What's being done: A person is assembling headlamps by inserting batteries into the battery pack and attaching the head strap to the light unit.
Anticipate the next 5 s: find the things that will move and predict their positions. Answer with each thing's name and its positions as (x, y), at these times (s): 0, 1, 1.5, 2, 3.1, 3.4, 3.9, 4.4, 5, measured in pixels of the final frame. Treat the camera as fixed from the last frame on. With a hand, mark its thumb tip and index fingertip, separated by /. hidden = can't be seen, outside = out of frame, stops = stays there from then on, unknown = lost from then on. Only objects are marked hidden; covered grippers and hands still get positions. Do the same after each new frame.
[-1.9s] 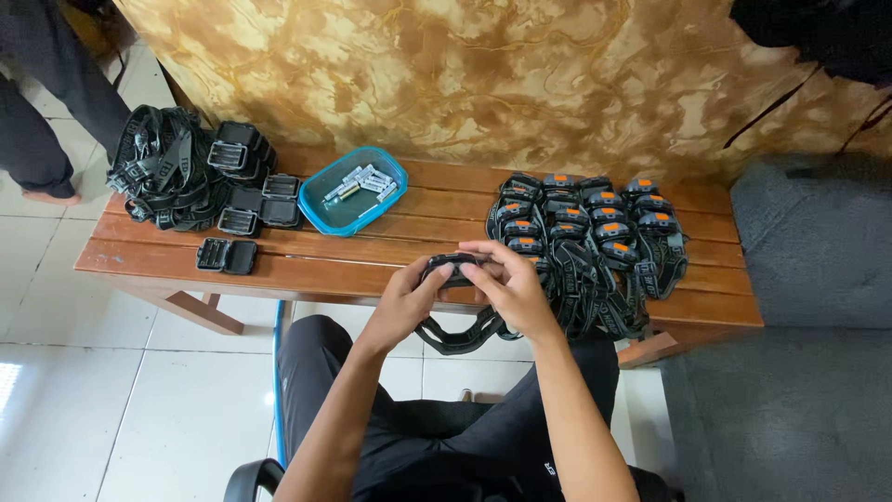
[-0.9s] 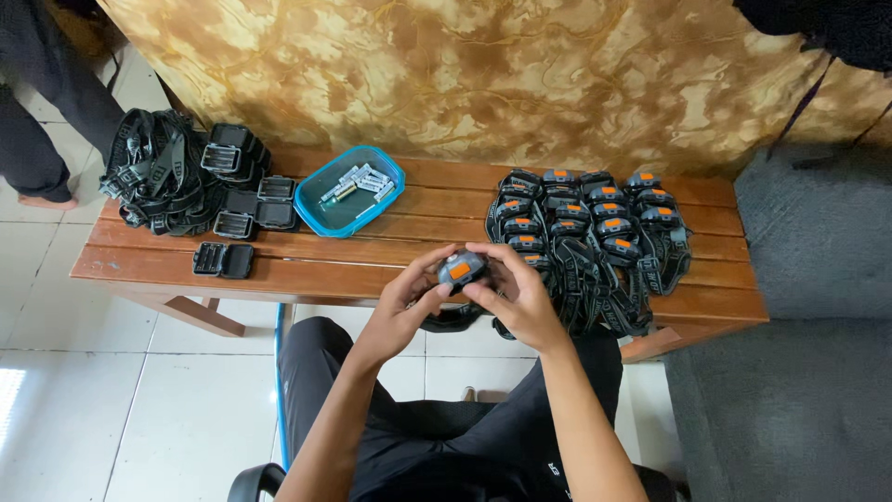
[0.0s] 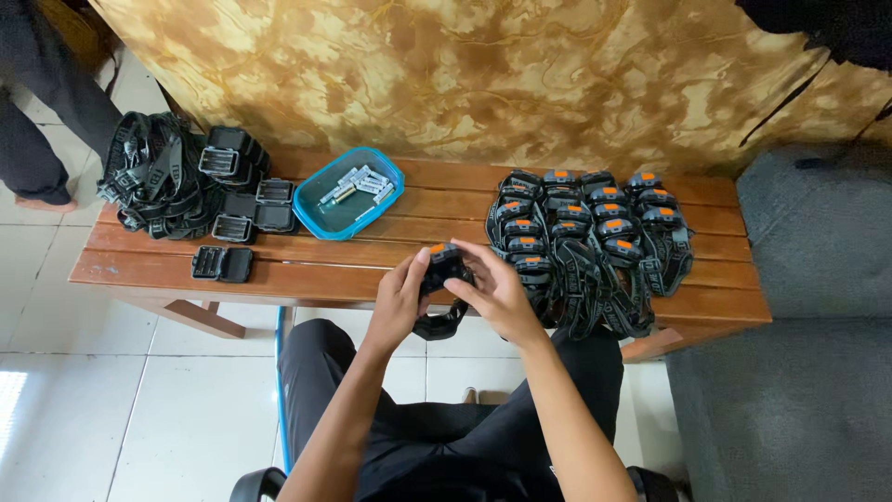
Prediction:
black headlamp with orange button and strap: (445, 264) (531, 268) (723, 248) (668, 237) stops
black hinged battery case: (222, 264) (222, 264) (222, 264) (222, 264) (222, 264) (222, 264) (222, 264) (222, 264) (252, 267)
left hand: (426, 251)/(437, 285) (480, 315)/(474, 292) (458, 282)/(461, 270) (424, 268)/(417, 274) (422, 269)/(415, 275) (422, 269)/(415, 275) (422, 267)/(415, 273) (256, 259)/(243, 260) (261, 269)/(225, 260)
right hand: (447, 284)/(454, 240) (523, 281)/(529, 253) (707, 261)/(744, 237) (662, 247)/(668, 219) (550, 247)/(548, 252) (460, 285)/(464, 274) (453, 279)/(454, 274) (458, 259)/(461, 268) (458, 261)/(461, 269)

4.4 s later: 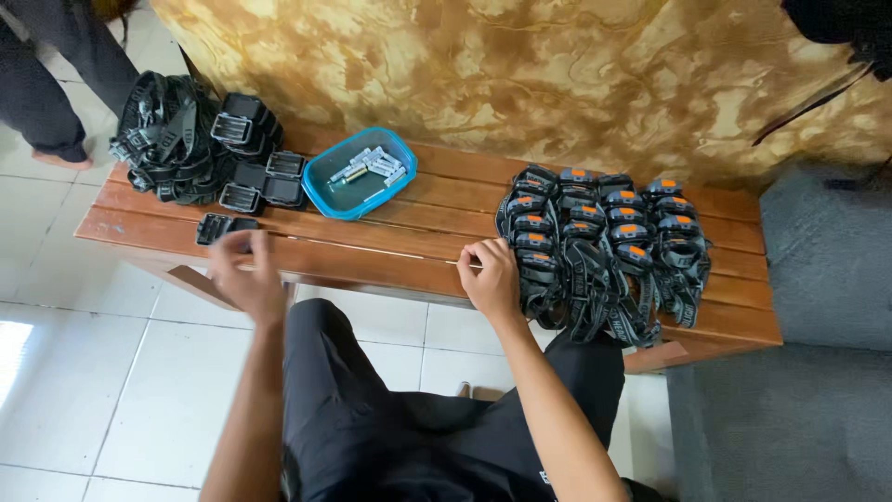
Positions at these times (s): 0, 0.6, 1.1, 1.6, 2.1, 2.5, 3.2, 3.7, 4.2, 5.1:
black hinged battery case: (227, 230) (256, 241) (434, 247) (443, 253) (443, 261) (453, 246) (457, 238) stops
left hand: (261, 233)/(249, 233) (266, 243)/(230, 231) (433, 249)/(431, 220) (434, 239)/(434, 224) (447, 236)/(445, 219) (448, 254)/(424, 227) (450, 265)/(443, 237) (449, 260)/(439, 233) (422, 236)/(417, 223) (374, 191)/(376, 185)
right hand: (465, 251)/(467, 260) (465, 253)/(467, 261) (468, 245)/(464, 242) (464, 252)/(469, 263) (460, 258)/(465, 235) (471, 247)/(470, 241) (463, 254)/(468, 243) (462, 257)/(467, 236) (468, 252)/(474, 246) (471, 250)/(475, 253)

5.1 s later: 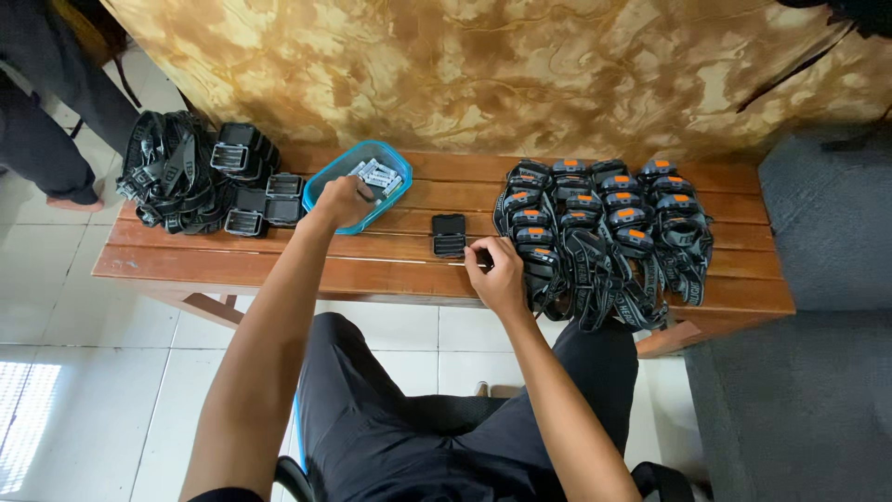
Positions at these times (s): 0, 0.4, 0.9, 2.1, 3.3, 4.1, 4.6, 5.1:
small white battery: hidden (416, 219) (462, 249) (472, 244) (464, 238) (461, 234) (456, 234) (451, 235)
left hand: (369, 201)/(371, 194) (416, 219)/(413, 210) (468, 259)/(466, 244) (437, 258)/(423, 234) (445, 246)/(436, 205) (440, 239)/(432, 215) (450, 252)/(447, 216) (447, 247)/(443, 213)
right hand: (467, 248)/(471, 251) (467, 250)/(472, 247) (465, 253)/(466, 248) (472, 244)/(466, 235) (472, 230)/(476, 226) (470, 229)/(469, 221) (467, 230)/(469, 225) (461, 234)/(463, 228)

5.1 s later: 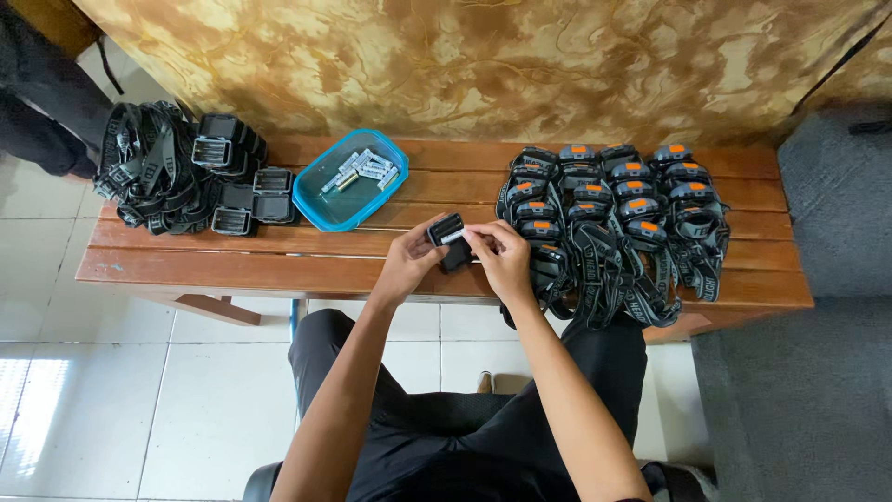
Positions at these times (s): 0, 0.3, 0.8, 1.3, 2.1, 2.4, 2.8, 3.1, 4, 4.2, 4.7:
left hand: (449, 248)/(444, 211) (440, 233)/(438, 209) (442, 234)/(444, 210) (443, 240)/(442, 209) (447, 240)/(448, 211) (445, 236)/(451, 221) (441, 233)/(450, 215) (440, 236)/(451, 217) (449, 243)/(454, 225) (446, 238)/(453, 226) (437, 228)/(451, 232)
right hand: (463, 234)/(465, 228) (460, 240)/(460, 230) (455, 244)/(459, 224) (456, 248)/(458, 229) (455, 246)/(454, 225) (454, 245)/(453, 224) (454, 246)/(454, 223) (454, 249)/(454, 225) (453, 248)/(454, 225) (454, 250)/(455, 225) (460, 242)/(461, 214)

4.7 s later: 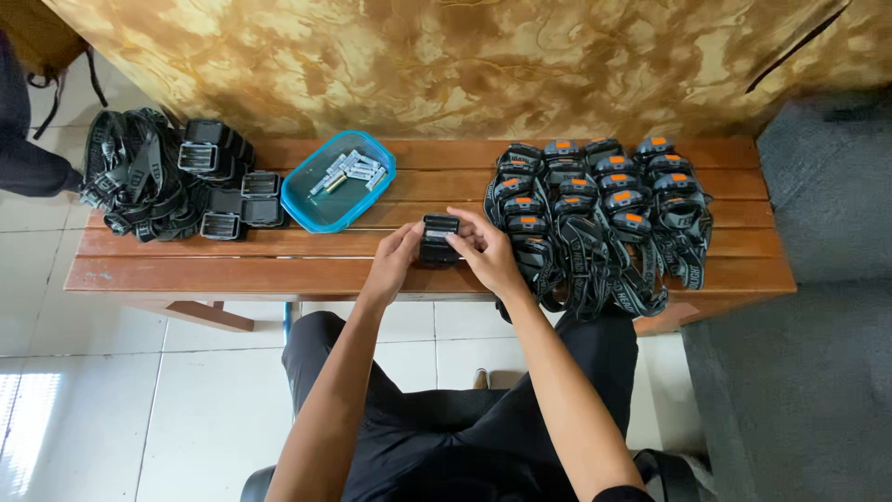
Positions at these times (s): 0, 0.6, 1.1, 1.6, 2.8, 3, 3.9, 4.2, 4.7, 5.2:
black hinged battery case: (439, 238) (442, 237) (458, 243) (454, 239) (444, 227) stops
small white battery: hidden hidden hidden hidden hidden hidden (342, 199) (388, 219) (449, 234) (468, 230)
left hand: (425, 225)/(440, 228) (421, 226)/(433, 234) (433, 236)/(439, 244) (438, 240)/(433, 223) (351, 233)/(345, 216) (349, 232)/(345, 219) (343, 209)/(350, 191) (391, 215)/(390, 197) (450, 235)/(444, 221) (456, 257)/(424, 225)
right hand: (449, 238)/(449, 211) (453, 237)/(464, 199) (462, 228)/(472, 211) (459, 234)/(473, 206) (469, 230)/(469, 203) (469, 231)/(469, 204) (468, 232)/(465, 210) (466, 231)/(464, 213) (450, 237)/(449, 226) (466, 234)/(472, 227)

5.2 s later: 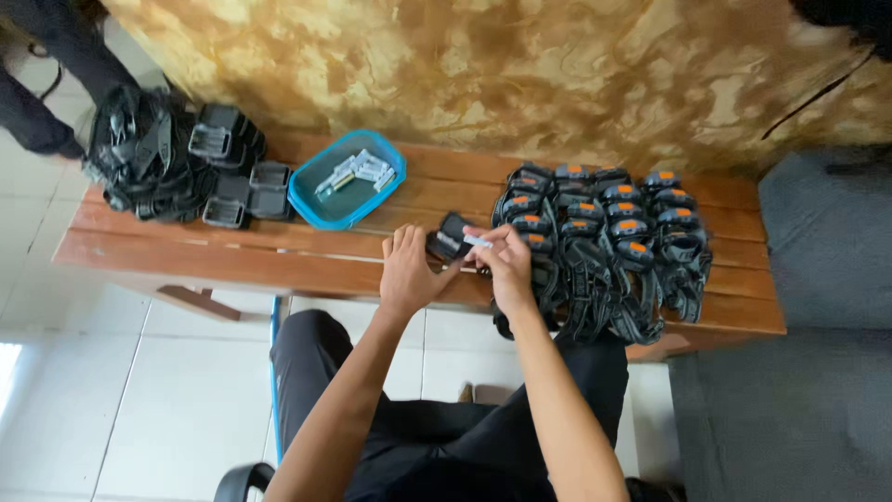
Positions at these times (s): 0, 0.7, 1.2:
right hand: (475, 246)/(480, 239) (481, 247)/(487, 225) (494, 257)/(495, 256)

